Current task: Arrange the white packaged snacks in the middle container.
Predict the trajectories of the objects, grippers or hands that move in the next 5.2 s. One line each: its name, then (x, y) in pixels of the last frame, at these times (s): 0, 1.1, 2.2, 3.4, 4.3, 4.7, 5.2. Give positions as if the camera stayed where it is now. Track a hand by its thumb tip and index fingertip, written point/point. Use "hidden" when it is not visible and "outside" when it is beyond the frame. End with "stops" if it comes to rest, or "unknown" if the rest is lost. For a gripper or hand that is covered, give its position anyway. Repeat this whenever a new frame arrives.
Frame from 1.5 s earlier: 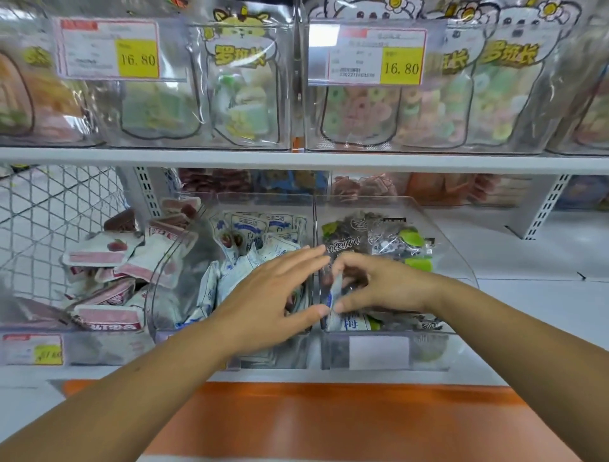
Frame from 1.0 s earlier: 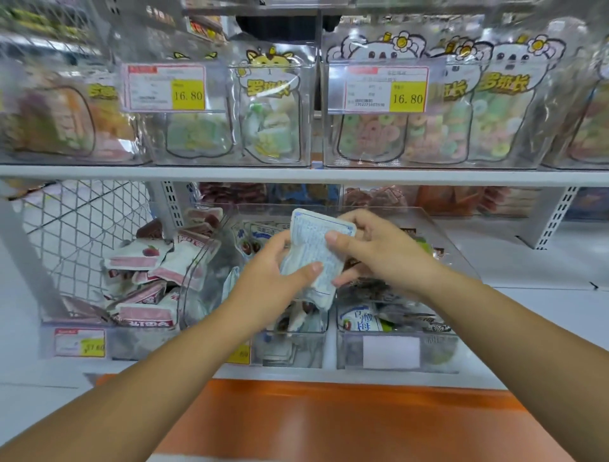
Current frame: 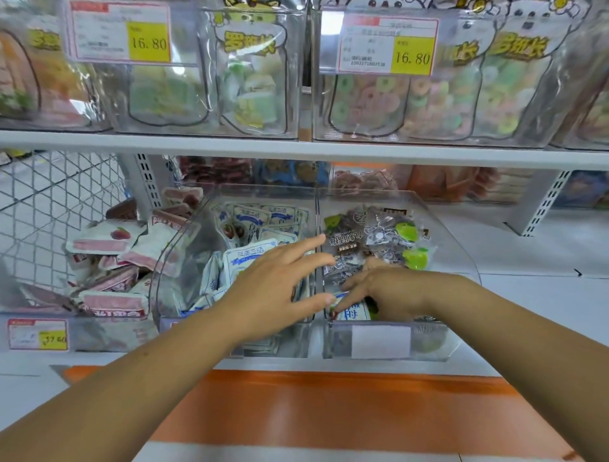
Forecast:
white and blue snack packet: (350, 310) (253, 276) stops
pink and white snack packet: hidden hidden hidden (417, 243) (123, 234) (104, 250) (104, 250)
black snack packet with green plum print: (392, 238) (392, 237) (362, 253) (360, 287) (366, 299) stops
left hand: (335, 297)/(340, 258) (307, 250)/(300, 204) (341, 292)/(344, 243) (370, 273)/(368, 217) (114, 246)/(97, 233) (296, 247)/(299, 215) (334, 259)/(333, 223)
right hand: (378, 303)/(329, 310) (426, 265)/(409, 248) (404, 228)/(393, 219) (426, 255)/(419, 235) (303, 245)/(289, 223) (383, 249)/(374, 226) (369, 216)/(371, 210)

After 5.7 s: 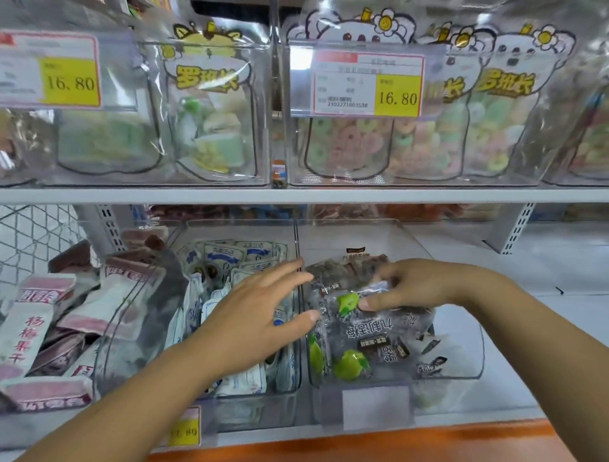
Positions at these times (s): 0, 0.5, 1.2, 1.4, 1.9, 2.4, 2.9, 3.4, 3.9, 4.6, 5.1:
white and blue snack packet: hidden hidden hidden hidden hidden hidden hidden hidden (428, 322) (412, 313) (375, 253)
black snack packet with green plum print: (350, 297) (329, 288) (341, 279) (333, 274) (322, 298) (336, 295) hidden hidden hidden hidden hidden
left hand: (319, 313)/(319, 268) (315, 313)/(317, 267) (318, 312)/(320, 269) (318, 312)/(320, 269) (317, 313)/(320, 269) (317, 313)/(320, 271) (379, 306)/(384, 256) (383, 293)/(387, 275) (396, 331)/(401, 301) (431, 317)/(422, 305) (345, 232)/(353, 234)
right hand: (358, 302)/(364, 286) (326, 293)/(324, 251) (335, 305)/(331, 250) (327, 301)/(321, 251) (318, 308)/(306, 284) (364, 282)/(346, 270) (400, 278)/(383, 257) (420, 294)/(403, 282) (440, 296)/(419, 298) (444, 291)/(419, 277) (427, 283)/(413, 247)

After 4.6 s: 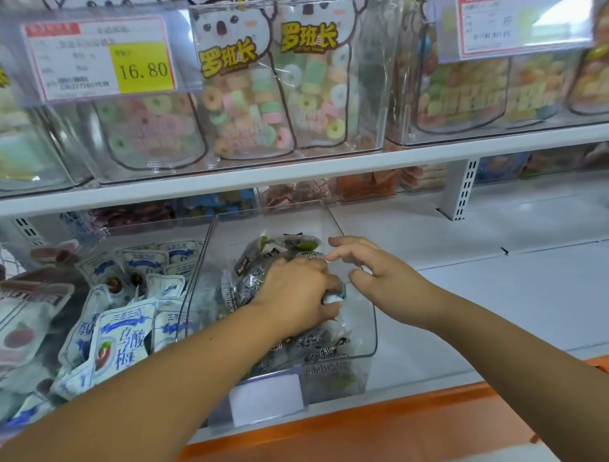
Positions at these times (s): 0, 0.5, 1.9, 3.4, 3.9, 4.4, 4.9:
white and blue snack packet: (333, 296) (264, 241) (132, 275) (132, 275) (132, 275) (132, 275) hidden
white and blue snack packet: hidden hidden hidden (292, 280) (291, 280) (282, 257) (132, 259)
black snack packet with green plum print: (245, 346) (244, 343) (224, 351) hidden hidden hidden hidden
left hand: (346, 299)/(342, 287) (224, 224)/(235, 225) (270, 316)/(275, 306) (268, 326)/(278, 282) (269, 324)/(279, 278) (269, 322)/(278, 279) (149, 265)/(141, 235)
right hand: (351, 270)/(321, 259) (325, 265)/(312, 229) (335, 267)/(310, 246) (305, 270)/(296, 267) (305, 284)/(292, 273) (303, 238)/(285, 236) (233, 248)/(221, 232)

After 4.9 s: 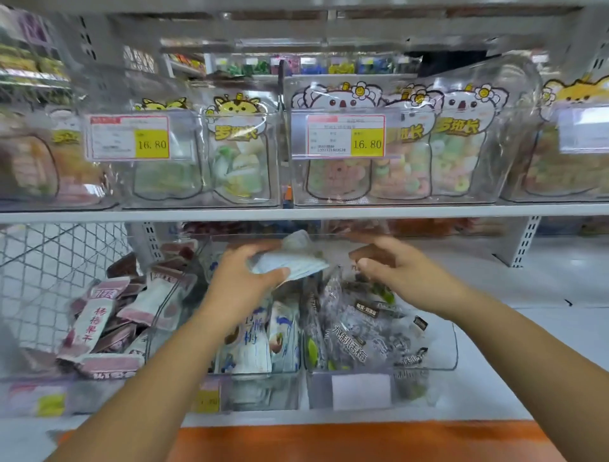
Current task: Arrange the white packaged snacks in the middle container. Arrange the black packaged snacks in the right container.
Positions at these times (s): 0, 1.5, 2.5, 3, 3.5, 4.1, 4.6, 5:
white and blue snack packet: (289, 260) (229, 286) stops
black snack packet with green plum print: (366, 324) (341, 302) (344, 312) (327, 306) (331, 316) (346, 313) (333, 326) (333, 326)
left hand: (289, 267)/(281, 243) (315, 327)/(316, 276) (314, 329)/(315, 279) (315, 327)/(315, 278) (313, 328)/(314, 278) (317, 330)/(314, 278) (318, 327)/(315, 279) (163, 340)/(167, 290)
right hand: (358, 262)/(347, 249) (363, 297)/(341, 299) (347, 318)/(335, 289) (324, 319)/(332, 293) (333, 345)/(330, 313) (364, 313)/(350, 265) (374, 297)/(370, 281) (325, 304)/(302, 285)

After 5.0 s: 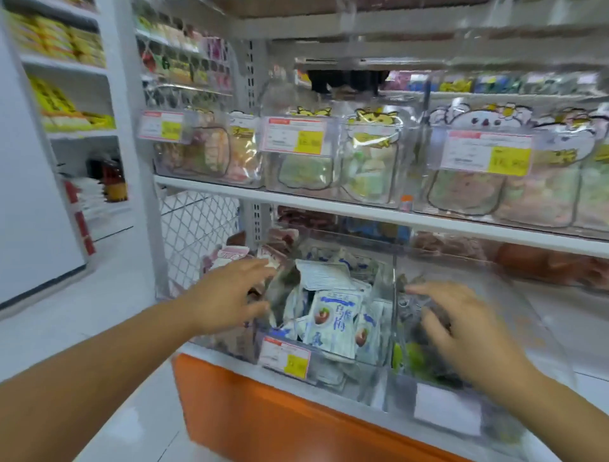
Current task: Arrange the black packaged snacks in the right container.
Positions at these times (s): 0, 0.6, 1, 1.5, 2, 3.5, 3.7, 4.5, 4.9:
pink and white snack packet: (228, 258) (218, 261) (195, 256) (180, 263) (227, 293) (222, 297) stops
pink and white snack packet: hidden hidden hidden hidden hidden (203, 281) (202, 277) (186, 295) (191, 298)
left hand: (272, 303)/(280, 264) (231, 284)/(234, 233) (212, 274)/(210, 217) (191, 258)/(197, 243) (230, 303)/(221, 287) (177, 296)/(189, 290) (180, 299)/(192, 289) (181, 298)/(184, 279) (182, 296)/(202, 286)
right hand: (422, 313)/(402, 289) (238, 276)/(239, 246) (219, 255)/(249, 222) (226, 312)/(239, 307) (255, 274)/(258, 280) (219, 279)/(216, 286) (219, 275)/(211, 274) (205, 296)/(189, 290) (197, 261)/(187, 263)

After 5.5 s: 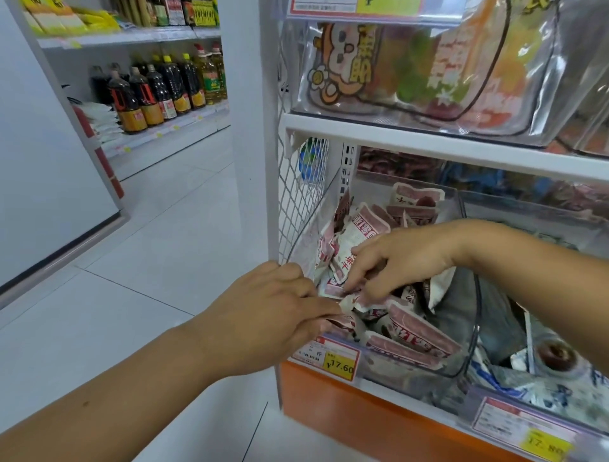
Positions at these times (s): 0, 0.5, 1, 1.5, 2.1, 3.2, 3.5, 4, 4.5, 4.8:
pink and white snack packet: (356, 243) (353, 272) (340, 300) hidden hidden hidden hidden hidden hidden hidden
pink and white snack packet: hidden hidden hidden (359, 275) (422, 262) (408, 327) (433, 323) (431, 321) (450, 328) (450, 328)
pink and white snack packet: hidden hidden hidden hidden hidden (408, 260) (398, 261) (430, 252) (419, 247) (457, 262)
left hand: (329, 316)/(340, 302) (331, 317)/(343, 298) (334, 321)/(335, 297) (359, 316)/(365, 293) (386, 280)/(395, 248) (408, 322)/(418, 274) (403, 326)/(422, 312) (410, 323)/(416, 300) (393, 267)/(398, 229) (418, 316)/(426, 239)
right hand: (359, 299)/(347, 295) (352, 257)/(365, 267) (323, 283)/(320, 289) (373, 277)/(360, 272) (429, 213)/(412, 214) (401, 329)/(401, 326) (444, 289)/(401, 278) (435, 249)/(440, 249) (448, 250)/(443, 206) (449, 281)/(452, 221)

